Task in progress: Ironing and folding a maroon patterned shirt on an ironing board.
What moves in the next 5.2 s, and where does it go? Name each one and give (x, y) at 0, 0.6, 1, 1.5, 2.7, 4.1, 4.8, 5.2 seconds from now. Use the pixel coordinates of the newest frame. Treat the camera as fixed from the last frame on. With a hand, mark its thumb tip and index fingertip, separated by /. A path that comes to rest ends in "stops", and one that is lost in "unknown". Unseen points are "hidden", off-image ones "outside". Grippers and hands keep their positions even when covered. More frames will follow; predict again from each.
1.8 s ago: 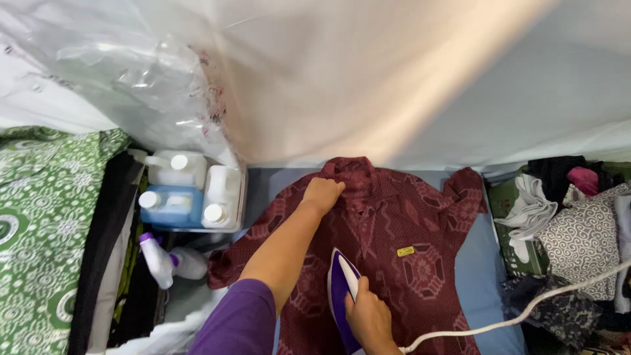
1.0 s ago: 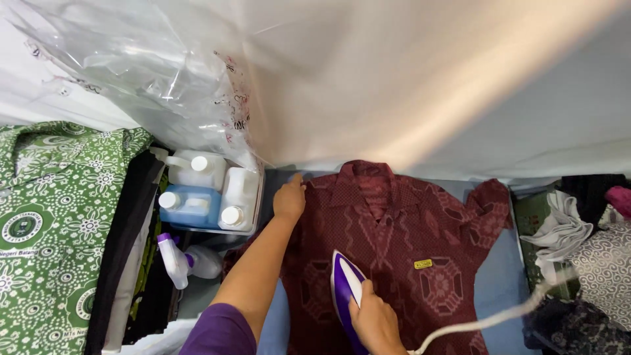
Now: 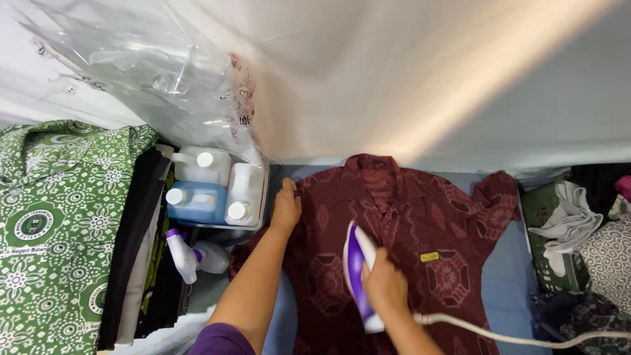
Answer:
purple and white iron: (363, 276) (347, 302) (329, 209) (337, 266) (405, 260) (482, 313) (476, 345) (439, 242)
left hand: (298, 196)/(292, 187) (294, 196)/(290, 188) (292, 204)/(293, 193) (286, 274)/(290, 264) (362, 316)/(353, 273) (425, 327)/(410, 282) (418, 317)/(403, 277) (418, 318)/(403, 279)
right hand: (365, 263)/(378, 259) (348, 303)/(357, 286) (323, 193)/(335, 185) (331, 255)/(343, 244) (403, 249)/(414, 241) (485, 301)/(496, 296) (477, 348)/(484, 328) (440, 229)/(452, 222)

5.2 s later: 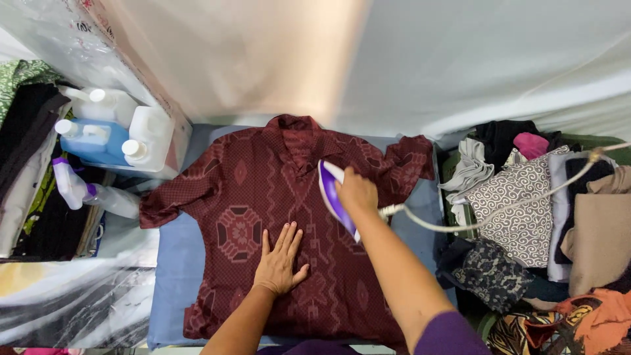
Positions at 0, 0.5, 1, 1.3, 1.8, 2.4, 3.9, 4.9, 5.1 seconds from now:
purple and white iron: (341, 199) (357, 294) (361, 211) (402, 260) (413, 244) (424, 244) (379, 269) (347, 188) (351, 199)
maroon patterned shirt: (299, 229) (299, 229) (299, 229) (299, 229) (299, 229) (299, 235) (302, 245) stops
left hand: (308, 266)/(298, 230) (304, 261)/(300, 229) (305, 263)/(300, 230) (304, 264)/(300, 232) (249, 268)/(239, 243) (216, 278)/(219, 261) (325, 171)/(304, 165) (239, 169)/(233, 157) (230, 169)/(226, 165)
right hand: (336, 183)/(349, 179) (353, 294)/(365, 283) (359, 194)/(372, 190) (402, 244)/(416, 244) (404, 231)/(413, 225) (393, 286)/(387, 276) (378, 263)/(395, 258) (342, 175)/(360, 176) (342, 180)/(360, 180)

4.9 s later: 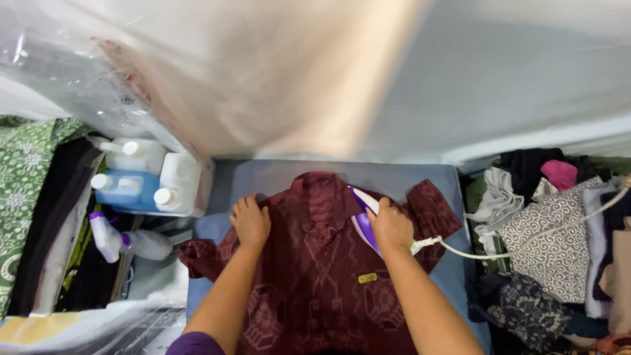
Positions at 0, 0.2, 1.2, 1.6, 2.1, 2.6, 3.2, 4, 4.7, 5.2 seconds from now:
purple and white iron: (373, 222) (378, 233) (363, 235) (363, 235) (372, 237) (345, 292) (281, 255) (270, 214) (271, 257) (265, 267)
left hand: (264, 208)/(257, 196) (254, 207)/(250, 203) (303, 194)/(297, 182) (293, 183)/(292, 186) (251, 211)/(247, 206) (266, 203)/(270, 185) (262, 203)/(256, 199) (239, 208)/(237, 204) (236, 213)/(233, 209) (227, 209)/(227, 213)
right hand: (368, 210)/(387, 211) (369, 217)/(387, 215) (330, 180)/(328, 180) (327, 182)/(330, 184) (360, 220)/(379, 206) (339, 287)/(354, 275) (277, 242)/(293, 241) (261, 196)/(278, 191) (263, 246)/(279, 230) (255, 259)/(267, 245)

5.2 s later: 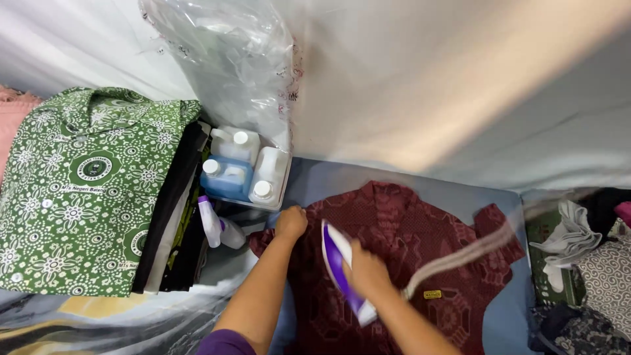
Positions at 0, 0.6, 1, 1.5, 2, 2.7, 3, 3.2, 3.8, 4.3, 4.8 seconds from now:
purple and white iron: (345, 271) (338, 210) (360, 312) (354, 214) (421, 338) (471, 293) (460, 259) (458, 240) (459, 236) (449, 279) (440, 344)
left hand: (303, 210)/(300, 213) (304, 210)/(301, 215) (306, 213)/(302, 217) (305, 212)/(300, 217) (320, 217)/(312, 209) (415, 276)/(403, 244) (412, 274)/(403, 244) (410, 274)/(401, 244) (411, 274)/(402, 244) (409, 282)/(398, 249) (378, 329)/(366, 280)
right hand: (345, 262)/(354, 250) (335, 194)/(352, 187) (366, 318)/(382, 306) (355, 199)/(369, 195) (435, 328)/(445, 321) (479, 282)/(489, 271) (469, 250)/(479, 244) (466, 228)/(475, 223) (460, 218)/(472, 212) (451, 261)/(462, 258) (444, 331)/(455, 323)

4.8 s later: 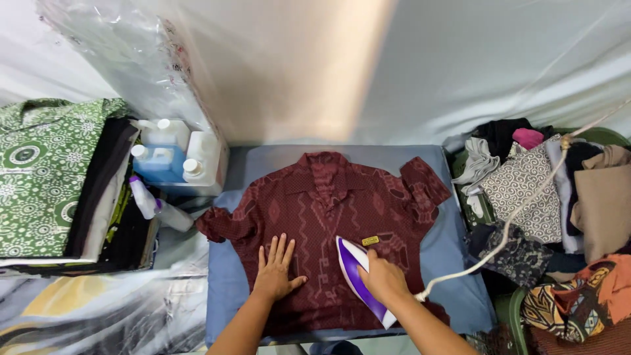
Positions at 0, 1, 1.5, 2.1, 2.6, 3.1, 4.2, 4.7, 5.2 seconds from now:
purple and white iron: (363, 281) (373, 256) (358, 189) (418, 283) (430, 250) (437, 236) stops
maroon patterned shirt: (325, 245) (325, 245) (325, 245) (325, 245) (325, 245) (314, 242) (301, 270) (329, 288) (320, 233)
left hand: (306, 279)/(291, 238) (324, 277)/(309, 228) (321, 284)/(310, 228) (322, 282)/(312, 228) (317, 286)/(306, 231) (316, 235)/(299, 219) (238, 247)/(252, 219) (173, 241)/(190, 229) (217, 155)/(218, 146)
right hand: (358, 266)/(370, 258) (371, 239)/(385, 236) (358, 165)/(370, 164) (423, 264)/(436, 259) (419, 210)/(435, 187) (343, 205)/(337, 195) (387, 219)/(381, 204) (462, 270)/(440, 232) (408, 164)/(410, 157)

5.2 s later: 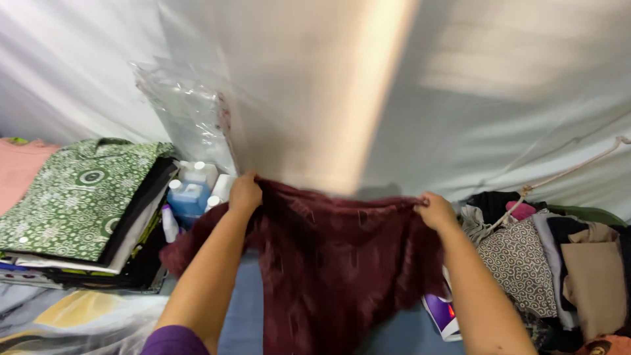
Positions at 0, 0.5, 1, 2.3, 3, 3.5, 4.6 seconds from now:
maroon patterned shirt: (330, 264) (330, 247) (327, 248) (321, 239) (324, 257) (326, 259) (329, 248)
left hand: (253, 183)/(255, 176) (278, 248)/(264, 238) (270, 238)/(264, 242) (265, 286)/(255, 274) (239, 315)/(238, 308) (299, 334)/(300, 328) (318, 345)/(322, 329)
right hand: (414, 211)/(416, 206) (395, 264)/(399, 250) (390, 227)/(383, 228) (376, 258)/(373, 262) (401, 324)/(403, 320) (345, 343)/(346, 336) (352, 287)/(348, 276)

